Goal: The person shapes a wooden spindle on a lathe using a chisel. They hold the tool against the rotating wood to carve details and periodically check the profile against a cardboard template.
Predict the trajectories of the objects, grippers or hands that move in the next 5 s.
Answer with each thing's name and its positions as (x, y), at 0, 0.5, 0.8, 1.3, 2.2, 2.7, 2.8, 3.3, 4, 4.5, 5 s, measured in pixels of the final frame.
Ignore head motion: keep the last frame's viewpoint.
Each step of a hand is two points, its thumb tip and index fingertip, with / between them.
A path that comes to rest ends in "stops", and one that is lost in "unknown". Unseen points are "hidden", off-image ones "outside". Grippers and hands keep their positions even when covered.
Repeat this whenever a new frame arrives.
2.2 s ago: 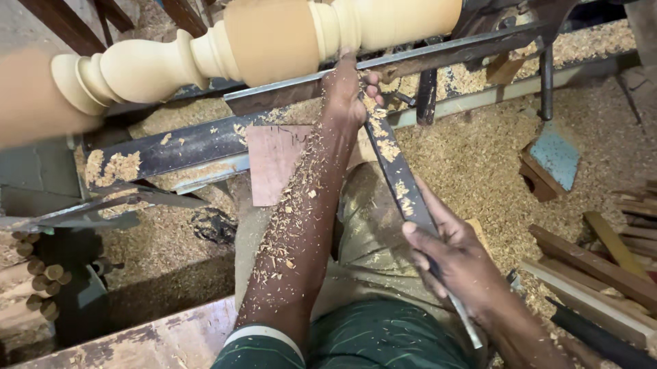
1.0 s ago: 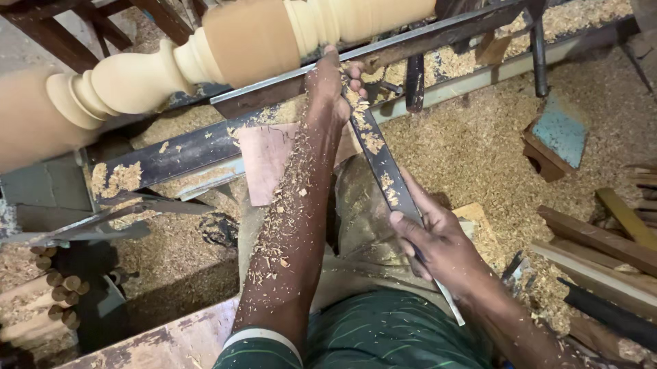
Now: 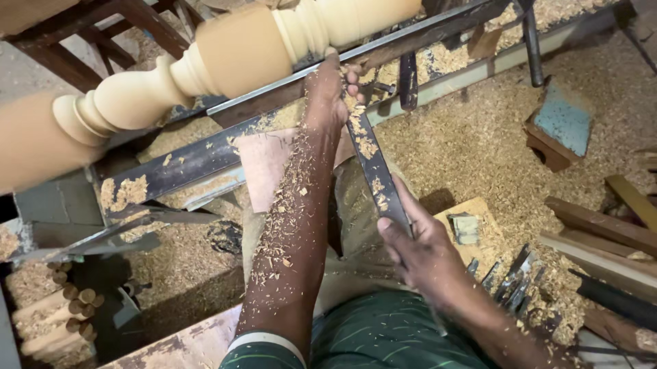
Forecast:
long flat steel chisel: (379, 187) (413, 167) (389, 180) (418, 169) (379, 190) (379, 188) (379, 189) (414, 160) (406, 171) (381, 187) (410, 173)
left hand: (330, 49)/(347, 57) (316, 52)/(331, 61) (324, 53)/(333, 59) (319, 58)/(331, 64) (324, 53)/(337, 65) (325, 52)/(337, 63) (326, 51)/(339, 62) (318, 56)/(333, 64) (313, 56)/(330, 68) (323, 54)/(343, 67) (318, 59)/(337, 72)
right hand: (381, 228)/(395, 174) (432, 200)/(421, 145) (399, 215)/(407, 165) (437, 197)/(431, 152) (385, 222)/(392, 174) (384, 222)/(394, 172) (385, 224)/(395, 174) (432, 193)/(423, 142) (417, 202)/(415, 150) (386, 227)/(397, 180) (422, 206)/(418, 155)

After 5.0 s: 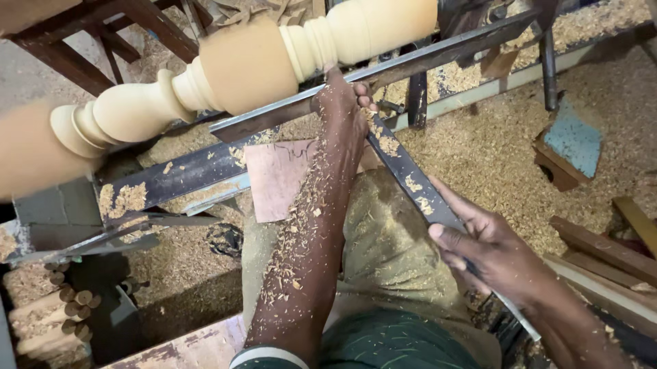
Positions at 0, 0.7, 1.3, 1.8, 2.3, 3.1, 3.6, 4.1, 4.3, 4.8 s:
long flat steel chisel: (419, 191) (395, 197) (430, 187) (433, 186) (438, 186) (436, 193) (401, 201) (385, 204) (383, 203) (387, 205)
left hand: (327, 68)/(346, 82) (333, 62)/(342, 68) (327, 68)/(344, 86) (326, 70)/(345, 85) (328, 68)/(345, 88) (334, 69)/(353, 78) (340, 63)/(355, 73) (347, 62)/(361, 77) stops
right hand: (433, 230)/(429, 175) (401, 240)/(413, 182) (454, 231)/(444, 181) (455, 227)/(446, 180) (459, 224)/(454, 180) (452, 230)/(444, 179) (409, 245)/(421, 197) (383, 248)/(406, 201) (378, 246)/(399, 201) (384, 250)/(405, 202)

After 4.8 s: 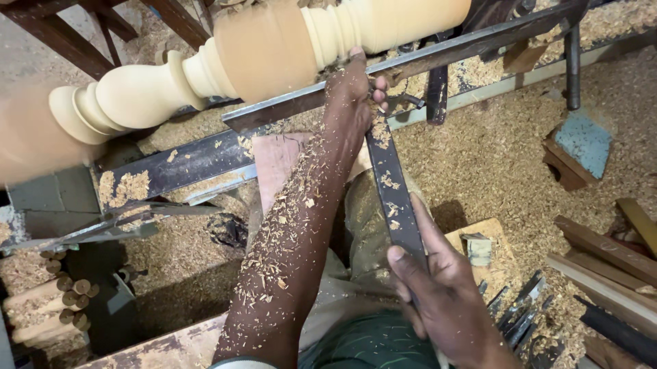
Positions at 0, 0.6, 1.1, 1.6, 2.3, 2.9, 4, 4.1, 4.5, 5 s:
long flat steel chisel: (395, 203) (432, 191) (454, 180) (446, 187) (389, 200) (391, 199) (407, 193) (414, 193) (442, 177) (428, 189)
left hand: (355, 48)/(366, 62) (341, 49)/(360, 57) (334, 51)/(355, 69) (339, 54)/(361, 68) (352, 49)/(364, 58) (355, 54)/(362, 57) (358, 54)/(369, 56) (355, 56)/(360, 57) (336, 52)/(356, 59) (343, 53)/(355, 56)
right hand: (394, 252)/(415, 201) (447, 239)/(447, 179) (481, 218)/(466, 167) (469, 226)/(463, 176) (391, 252)/(415, 189) (384, 245)/(403, 186) (402, 241)/(412, 181) (412, 238)/(422, 179) (457, 214)/(452, 162) (437, 231)/(444, 177)

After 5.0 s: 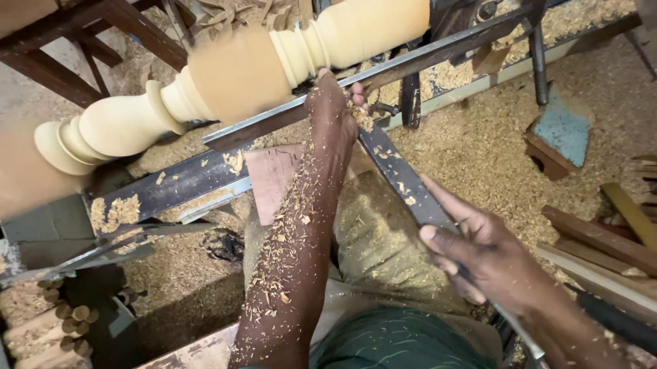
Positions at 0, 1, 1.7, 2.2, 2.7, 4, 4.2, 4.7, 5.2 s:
long flat steel chisel: (415, 195) (415, 194) (426, 193) (391, 203) (393, 203) (392, 198) (375, 205) (385, 203) (377, 202)
left hand: (324, 71)/(336, 74) (317, 73)/(332, 79) (322, 74)/(345, 83) (326, 71)/(338, 74) (325, 65)/(340, 75) (326, 66)/(336, 71) (331, 66)/(341, 76) stops
right hand: (426, 234)/(428, 182) (434, 235)/(429, 182) (444, 228)/(432, 176) (401, 247)/(411, 190) (400, 244)/(408, 189) (405, 240)/(407, 180) (376, 251)/(392, 192) (387, 249)/(395, 188) (377, 248)/(391, 190)

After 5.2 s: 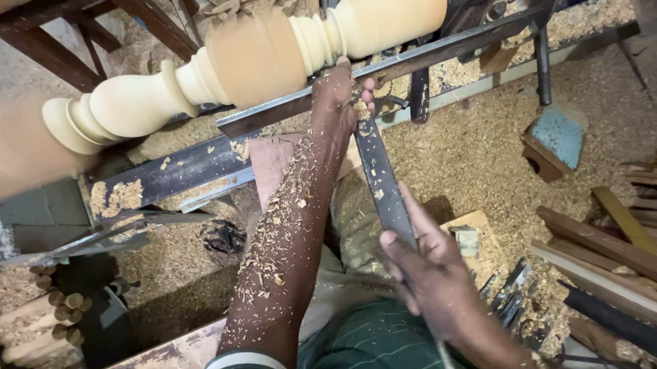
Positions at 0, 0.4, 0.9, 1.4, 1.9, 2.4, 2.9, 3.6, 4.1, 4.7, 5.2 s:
long flat steel chisel: (386, 196) (421, 179) (411, 186) (397, 194) (382, 196) (398, 194) (387, 200) (369, 195) (390, 194) (370, 192) (385, 188)
left hand: (343, 60)/(352, 67) (337, 51)/(352, 61) (326, 61)/(341, 71) (329, 68)/(351, 80) (323, 62)/(334, 71) (321, 64)/(333, 72) (328, 66)/(336, 74) (324, 59)/(328, 62) (322, 59)/(331, 63) (322, 61)/(326, 61) (321, 58)/(332, 65)
right hand: (387, 240)/(402, 184) (431, 218)/(435, 167) (426, 227)/(424, 171) (408, 239)/(413, 183) (391, 240)/(400, 186) (410, 237)/(413, 177) (398, 245)/(407, 186) (375, 241)/(387, 186) (398, 238)/(408, 180) (377, 239)/(389, 184) (390, 231)/(405, 176)

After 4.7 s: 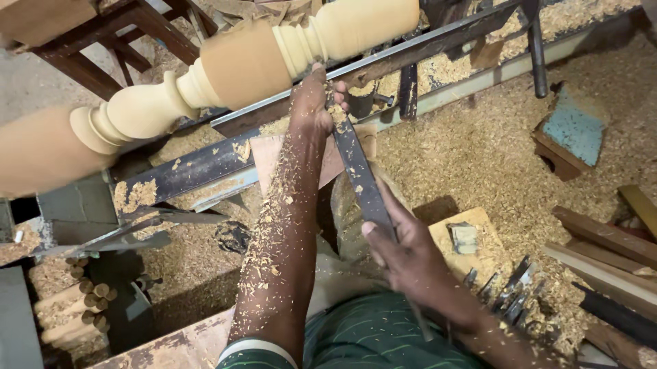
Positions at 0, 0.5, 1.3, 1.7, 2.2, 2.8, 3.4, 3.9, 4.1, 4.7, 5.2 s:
long flat steel chisel: (365, 188) (379, 184) (388, 185) (386, 184) (371, 194) (384, 184) (431, 163) (407, 181) (428, 171) (397, 183) (431, 164)
left hand: (319, 65)/(324, 64) (318, 61)/(329, 68) (321, 69)/(333, 71) (319, 67)/(331, 72) (326, 65)/(334, 71) (320, 66)/(333, 74) (314, 74)/(321, 74) (315, 70)/(331, 71) (317, 71)/(330, 69) (309, 78)/(324, 81) (303, 79)/(326, 80)
right hand: (365, 229)/(380, 179) (377, 222)/(396, 170) (391, 224)/(400, 173) (387, 220)/(398, 170) (366, 235)/(383, 181) (386, 224)/(399, 173) (436, 185)/(426, 139) (419, 218)/(420, 170) (445, 199)/(437, 156) (415, 224)/(415, 177) (448, 186)/(443, 145)

